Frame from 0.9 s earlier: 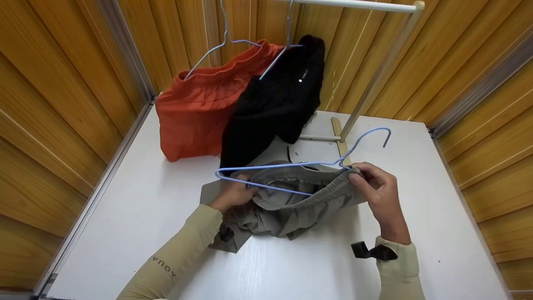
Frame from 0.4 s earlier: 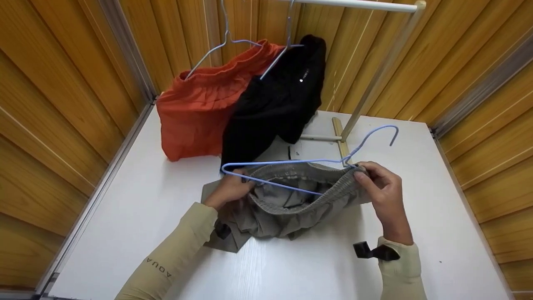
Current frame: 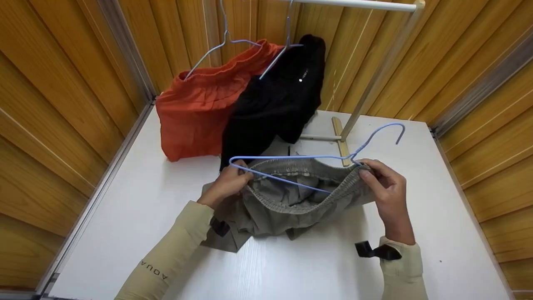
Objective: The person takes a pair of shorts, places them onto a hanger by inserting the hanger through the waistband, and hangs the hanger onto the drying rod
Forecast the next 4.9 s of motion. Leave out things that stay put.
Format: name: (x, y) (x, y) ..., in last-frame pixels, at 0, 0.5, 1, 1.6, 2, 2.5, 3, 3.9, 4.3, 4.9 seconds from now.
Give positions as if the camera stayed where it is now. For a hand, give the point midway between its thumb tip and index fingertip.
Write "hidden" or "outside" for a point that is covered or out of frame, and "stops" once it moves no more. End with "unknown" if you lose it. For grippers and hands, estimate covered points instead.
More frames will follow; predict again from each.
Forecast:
blue wire hanger: (335, 163) (344, 162) (343, 163) (335, 167) (322, 169) (317, 165) (316, 164) (324, 162) (326, 161) (322, 156)
left hand: (254, 177) (255, 174) (246, 170) (247, 166) (254, 168) (258, 169) (263, 169) (271, 176) (269, 171) (262, 167)
right hand: (366, 170) (373, 167) (374, 168) (365, 171) (353, 172) (345, 170) (342, 169) (351, 167) (354, 167) (363, 166)

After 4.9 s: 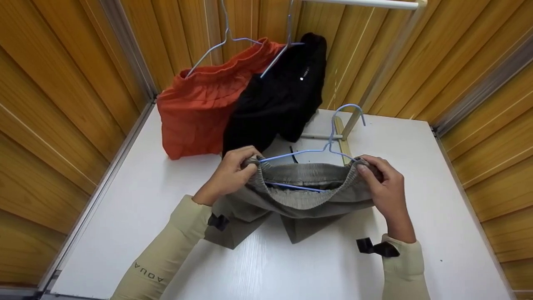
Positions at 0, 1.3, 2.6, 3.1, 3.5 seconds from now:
grey-green shorts: (297, 201) (299, 195) (303, 200) (303, 197) (301, 191)
blue wire hanger: (323, 154) (318, 143) (323, 155) (316, 146) (311, 139)
left hand: (263, 166) (252, 161) (266, 190) (267, 184) (267, 179)
right hand: (364, 165) (390, 166) (400, 161) (399, 150) (401, 147)

